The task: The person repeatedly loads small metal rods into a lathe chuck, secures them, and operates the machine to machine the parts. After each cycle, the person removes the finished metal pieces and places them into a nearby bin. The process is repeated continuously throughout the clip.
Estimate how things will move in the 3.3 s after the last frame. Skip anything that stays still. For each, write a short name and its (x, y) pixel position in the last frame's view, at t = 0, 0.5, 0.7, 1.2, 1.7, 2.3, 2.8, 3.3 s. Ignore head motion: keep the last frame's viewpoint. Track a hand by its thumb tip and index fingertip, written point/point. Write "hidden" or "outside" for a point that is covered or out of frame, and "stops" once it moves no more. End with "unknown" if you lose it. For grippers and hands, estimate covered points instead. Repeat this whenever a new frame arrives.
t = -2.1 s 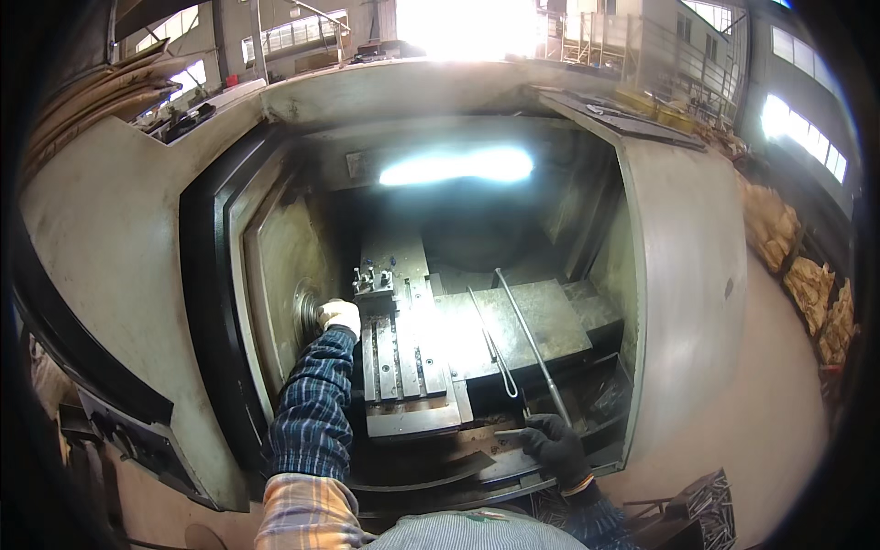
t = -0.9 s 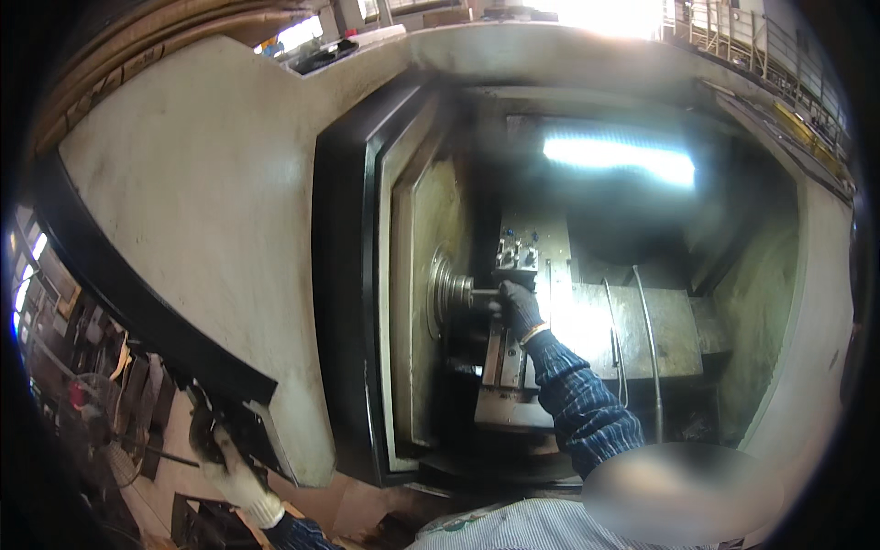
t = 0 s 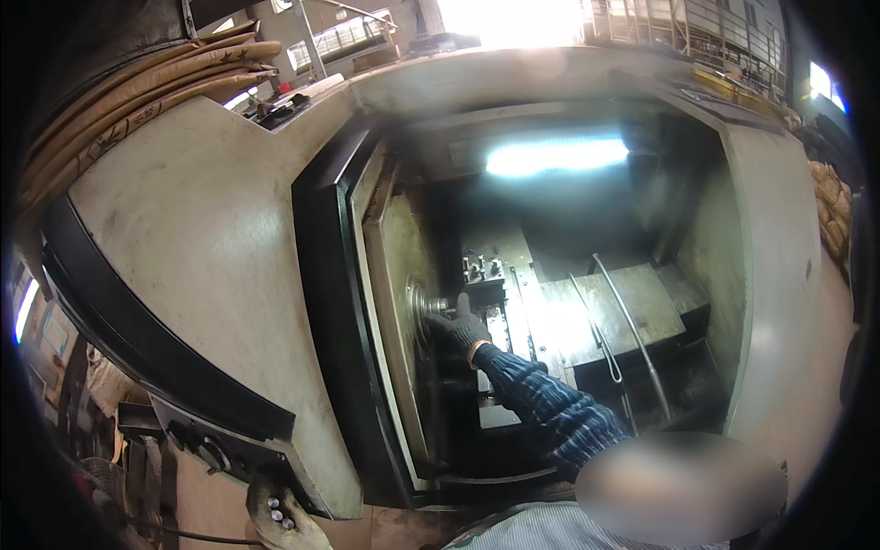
bunch of short steel rods: (280, 513) (457, 501) (516, 483) (663, 472) hidden hidden hidden hidden
left hand: (290, 490)/(264, 484) (417, 506)/(426, 482) (525, 439)/(539, 442) (650, 438)/(649, 457) (630, 484)/(632, 503) unknown
right hand: (440, 318)/(458, 307) (560, 421)/(565, 409) (614, 463)/(611, 464) outside outside unknown

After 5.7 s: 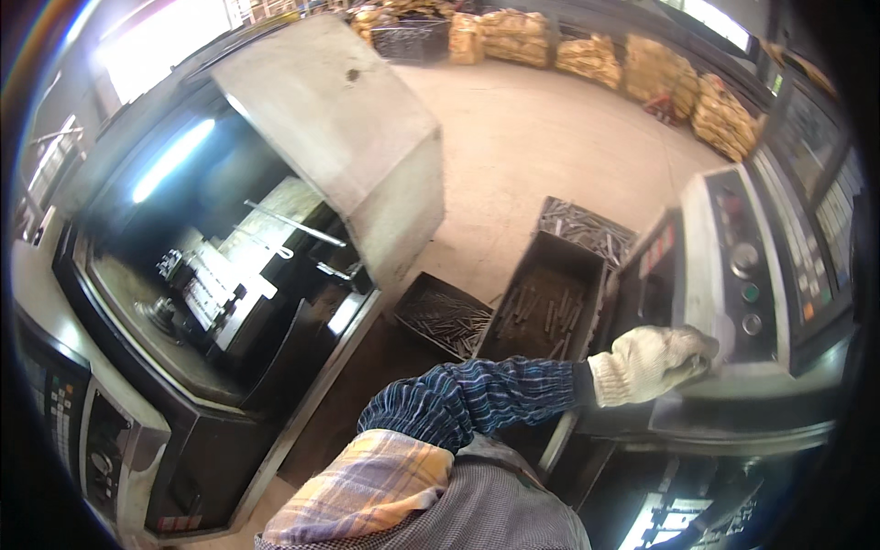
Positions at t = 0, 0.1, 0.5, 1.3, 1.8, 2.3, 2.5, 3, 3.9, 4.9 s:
short steel rod: hidden hidden hidden hidden (202, 256) (138, 447) (137, 448) (135, 450) (182, 346) (312, 306)
short steel rod: (692, 363) (666, 349) (474, 274) (290, 270) (248, 265) (189, 298) (197, 301) hidden hidden hidden
left hand: (696, 369)/(709, 348) (668, 359)/(684, 331) (462, 279)/(478, 239) (185, 287)/(174, 286) (209, 253)/(203, 246) (119, 434)/(112, 449) (132, 472)/(128, 482) (125, 447)/(115, 446) (187, 329)/(186, 316) (330, 299)/(332, 286)
right hand: (758, 485)/(754, 459) (749, 471)/(763, 471) (497, 308)/(489, 292) (295, 256)/(294, 252) (254, 250)/(255, 251) (194, 291)/(195, 289) (208, 300)/(198, 289) (202, 317)/(191, 310) (302, 259)/(305, 257) (520, 315)/(523, 318)

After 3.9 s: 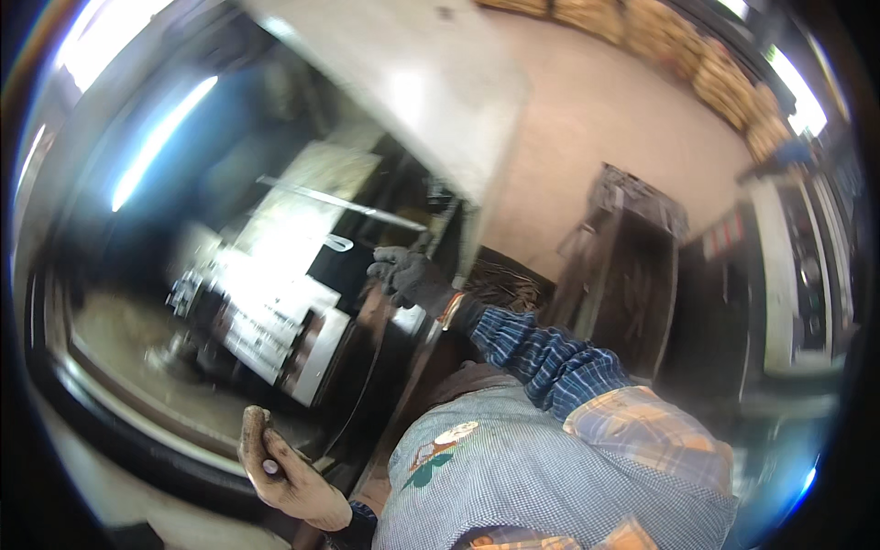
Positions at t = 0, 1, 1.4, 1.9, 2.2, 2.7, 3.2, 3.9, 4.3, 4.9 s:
short steel rod: (271, 466) (462, 361) (598, 326) (742, 436) (749, 442) (760, 451) (770, 459) hidden hidden hidden
short steel rod: hidden hidden (663, 295) (740, 465) (719, 496) (688, 532) (747, 461) (754, 443) hidden hidden
left hand: (267, 437)/(252, 415) (479, 344)/(473, 324) (610, 320)/(616, 306) (745, 442)/(752, 438) (722, 478)/(728, 474) (737, 453)/(745, 446) (768, 471)/(775, 459) (796, 324)/(804, 310) (794, 359)/(805, 343) (785, 368)/(791, 353)
right hand: (379, 267)/(374, 259) (576, 288)/(577, 289) (653, 311)/(650, 305) (731, 465)/(736, 452) (708, 514)/(725, 520) (689, 544)/(688, 547) (746, 475)/(747, 474) (741, 439)/(756, 435) (749, 441)/(765, 441) (734, 364)/(750, 349)

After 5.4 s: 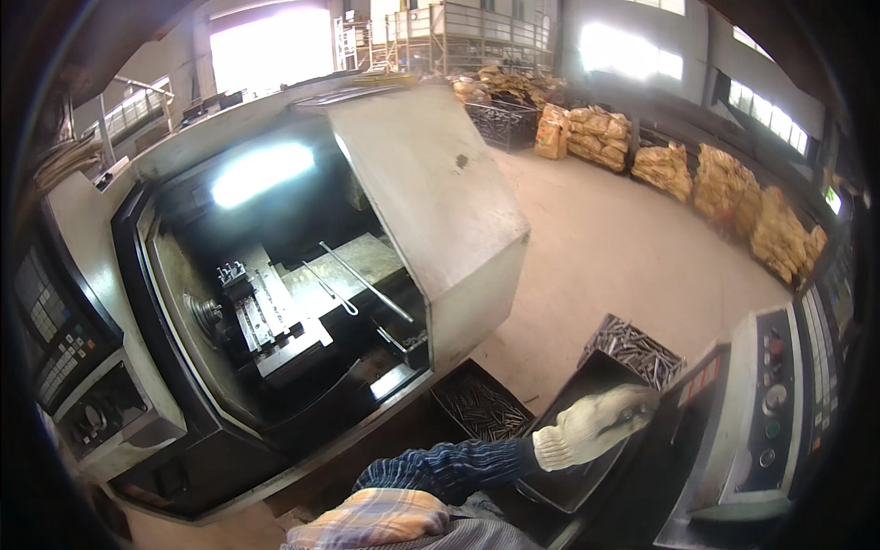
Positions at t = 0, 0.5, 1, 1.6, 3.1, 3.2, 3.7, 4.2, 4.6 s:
short steel rod: hidden (449, 359) (282, 327) hidden hidden hidden (141, 452) (164, 417) (262, 352)
short steel rod: hidden (469, 356) (303, 334) (325, 314) (221, 308) (214, 318) hidden hidden hidden
short steel rod: hidden (211, 305) (211, 305) hidden hidden hidden (171, 496) (212, 427) (250, 374)
left hand: (639, 424)/(649, 399) (459, 363)/(465, 341) (291, 317)/(292, 306) (225, 330)/(219, 329) (112, 429)/(102, 430) (115, 435)/(106, 438) (132, 429)/(123, 431) (169, 393)/(159, 384) (275, 348)/(278, 336)
right hand: (644, 447)/(665, 431) (527, 387)/(540, 369) (318, 347)/(314, 338) (341, 315)/(341, 314) (218, 322)/(227, 320) (214, 327)/(228, 323) (212, 331)/(234, 312) (276, 343)/(280, 334) (494, 349)/(499, 347)

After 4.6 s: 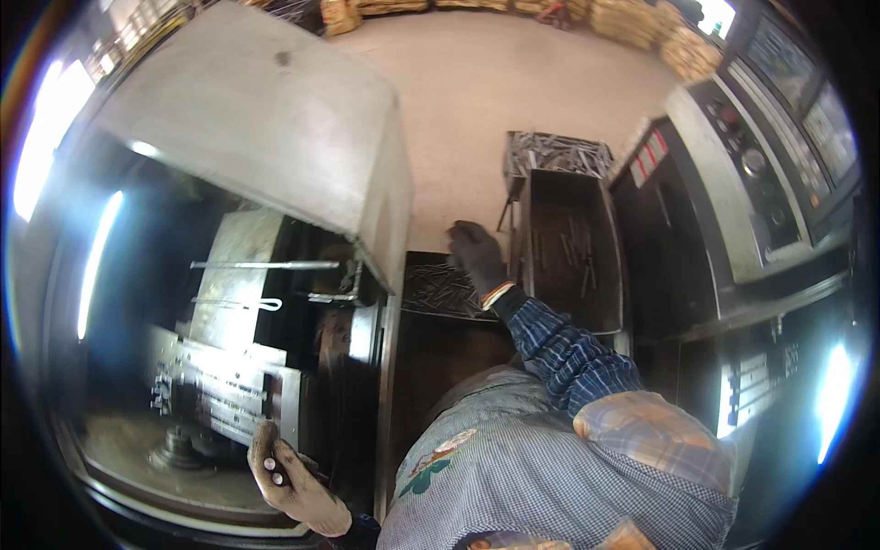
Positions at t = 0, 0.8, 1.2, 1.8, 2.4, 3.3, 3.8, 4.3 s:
short steel rod: (271, 465) (434, 351) (606, 286) (753, 365) (768, 347) (794, 311) hidden hidden
short steel rod: (278, 478) (428, 372) (611, 294) (748, 364) (768, 348) (803, 314) hidden hidden
short steel rod: hidden hidden hidden (795, 340) (800, 332) (809, 316) hidden hidden
short steel rod: hidden (564, 266) (652, 281) (752, 390) (719, 467) (758, 378) hidden hidden
left hand: (275, 447)/(261, 430) (446, 339)/(439, 319) (618, 285)/(618, 268) (752, 369)/(760, 361) (751, 339)/(756, 329) (798, 326)/(796, 315) (756, 204)/(758, 188) (770, 233)/(774, 210)
right hand: (453, 233)/(453, 226) (556, 277)/(556, 278) (649, 297)/(643, 288) (742, 394)/(757, 380) (725, 485)/(727, 482) (763, 393)/(760, 389) (766, 349)/(760, 339) (756, 331)/(763, 325)

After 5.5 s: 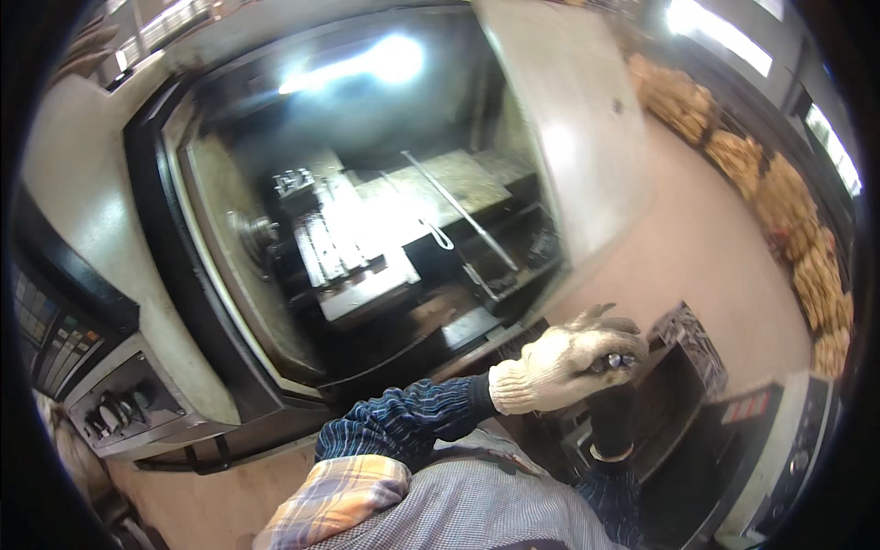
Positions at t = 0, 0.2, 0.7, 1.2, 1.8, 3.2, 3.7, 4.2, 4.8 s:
short steel rod: (605, 363) (478, 293) hidden hidden (214, 345) hidden (362, 361) (520, 317) hidden
short steel rod: (274, 225) (274, 225) (266, 235) (257, 236) (237, 381) hidden (365, 371) (527, 317) hidden
short steel rod: (615, 360) (489, 283) hidden hidden hidden hidden hidden (525, 316) hidden
short steel rod: (628, 360) (568, 322) (436, 242) (433, 235) (293, 214) (261, 215) hidden hidden hidden
left hand: (619, 379)/(635, 350) (508, 294)/(517, 268) (303, 225)/(295, 224) (295, 223)/(291, 224) (184, 352)/(167, 333) (170, 435)/(161, 440) (362, 301)/(370, 301) (499, 288)/(512, 312) (553, 333)/(562, 351)
right hand: (591, 381)/(593, 357) (509, 325)/(506, 305) (456, 268)/(453, 264) (458, 258)/(455, 251) (314, 223)/(314, 220) (249, 241)/(272, 223) (436, 289)/(440, 273) (621, 394)/(624, 396) (607, 398)/(608, 398)

